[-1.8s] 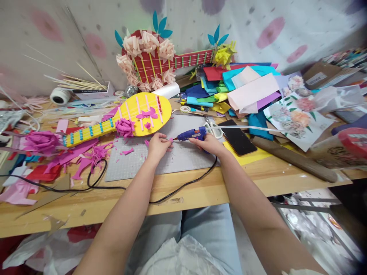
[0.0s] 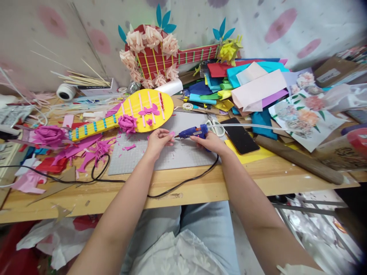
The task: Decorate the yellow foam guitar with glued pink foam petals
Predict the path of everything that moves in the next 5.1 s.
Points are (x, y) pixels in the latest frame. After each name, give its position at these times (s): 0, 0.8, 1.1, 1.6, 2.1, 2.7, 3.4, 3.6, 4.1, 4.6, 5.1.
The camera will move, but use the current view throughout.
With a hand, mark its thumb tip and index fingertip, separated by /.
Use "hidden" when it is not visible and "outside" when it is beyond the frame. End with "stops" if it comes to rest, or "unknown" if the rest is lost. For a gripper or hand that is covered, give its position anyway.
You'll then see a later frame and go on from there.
blue hot glue gun: (194, 131) (194, 121) stops
small pink foam petal: (172, 134) (139, 129) (143, 131) (147, 127) (151, 130) (151, 127) (153, 130) (153, 128) (156, 125) stops
left hand: (174, 135)/(168, 132) (142, 130)/(131, 128) (146, 132)/(136, 128) (149, 128)/(142, 125) (153, 133)/(142, 127) (153, 128)/(141, 123) (156, 129)/(143, 125) (154, 127)/(142, 125) (131, 124)/(118, 116) (129, 127)/(119, 119) (129, 127)/(118, 119)
right hand: (190, 137)/(198, 146) (190, 129)/(197, 124) (191, 130)/(200, 125) (171, 142)/(175, 145) (150, 131)/(156, 133) (151, 127)/(155, 132) (153, 130)/(159, 132) (153, 129)/(157, 128) (157, 125)/(160, 123) (157, 125)/(156, 122) (157, 125)/(158, 120)

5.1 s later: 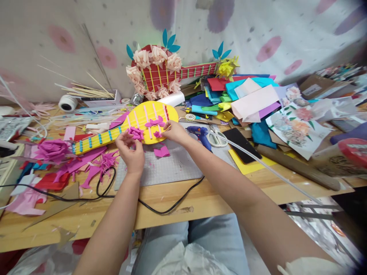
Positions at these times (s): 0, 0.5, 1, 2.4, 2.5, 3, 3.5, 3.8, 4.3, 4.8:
right hand: (163, 136)/(165, 131) (160, 133)/(164, 131) (165, 135)/(160, 129) (162, 134)/(152, 120) (161, 134)/(151, 121) (161, 132)/(155, 115) (164, 135)/(150, 121) (160, 134)/(144, 123) (157, 134)/(144, 122) (166, 135)/(154, 120)

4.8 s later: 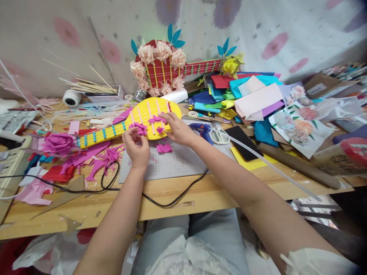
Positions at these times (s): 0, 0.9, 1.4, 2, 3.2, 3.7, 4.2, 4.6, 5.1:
blue hot glue gun: (202, 129) (202, 129) (202, 129) (202, 129) (201, 128) (198, 130) (210, 135) (200, 128) (201, 127)
left hand: (142, 137)/(137, 129) (140, 137)/(135, 129) (140, 137)/(135, 130) (151, 119)/(149, 115) (188, 122)/(188, 120) (231, 130)/(231, 133) (210, 118)/(213, 116) (165, 121)/(160, 117) (168, 120)/(162, 119)
right hand: (169, 131)/(157, 116) (165, 130)/(151, 119) (165, 130)/(155, 116) (203, 143)/(208, 147) (202, 140)/(202, 136) (195, 125)/(195, 125) (197, 135)/(199, 133) stops

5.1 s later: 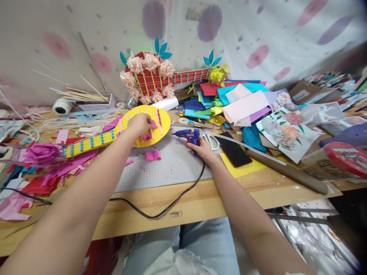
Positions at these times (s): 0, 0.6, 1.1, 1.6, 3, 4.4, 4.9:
blue hot glue gun: (189, 134) (192, 134) (200, 133) (192, 143) stops
small pink foam petal: (153, 123) (149, 123) (173, 151) (169, 150) stops
left hand: (156, 128)/(151, 127) (151, 123)/(147, 118) (176, 150)/(175, 151) (170, 151)/(166, 148) stops
right hand: (186, 144)/(188, 140) (188, 142)/(190, 140) (196, 137)/(196, 143) (188, 149)/(193, 153) (187, 150)/(190, 153) stops

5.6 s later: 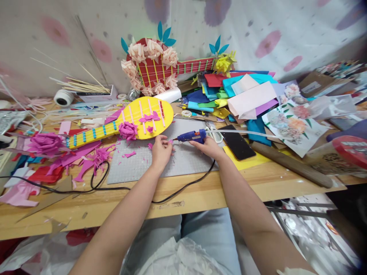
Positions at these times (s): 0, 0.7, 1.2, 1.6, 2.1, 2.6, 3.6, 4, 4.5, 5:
blue hot glue gun: (193, 136) (193, 127) stops
small pink foam petal: (170, 142) (153, 125) (145, 137) (146, 136) (148, 134) (149, 131) stops
left hand: (172, 142)/(167, 139) (156, 124)/(146, 120) (147, 139)/(138, 129) (146, 137)/(137, 127) (147, 135)/(139, 126) (147, 135)/(142, 125) (149, 134)/(144, 123) (150, 132)/(143, 123) (148, 135)/(143, 123) (152, 131)/(144, 123)
right hand: (190, 142)/(193, 145) (189, 131)/(195, 131) (190, 144)/(198, 146) (156, 140)/(159, 137) (162, 134)/(165, 133) (165, 134)/(167, 133) stops

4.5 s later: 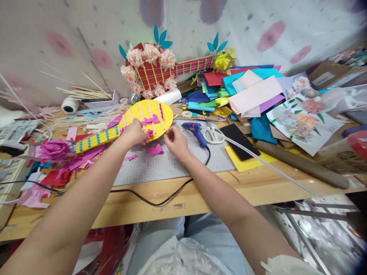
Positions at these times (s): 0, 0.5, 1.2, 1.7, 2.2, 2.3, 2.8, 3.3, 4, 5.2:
left hand: (148, 138)/(143, 127) (152, 134)/(144, 126) (149, 137)/(142, 124) (150, 136)/(142, 124) (150, 135)/(142, 123) (151, 136)/(142, 123) (152, 130)/(141, 117) (151, 145)/(154, 144) (140, 122)/(141, 116) (156, 118)/(154, 115)

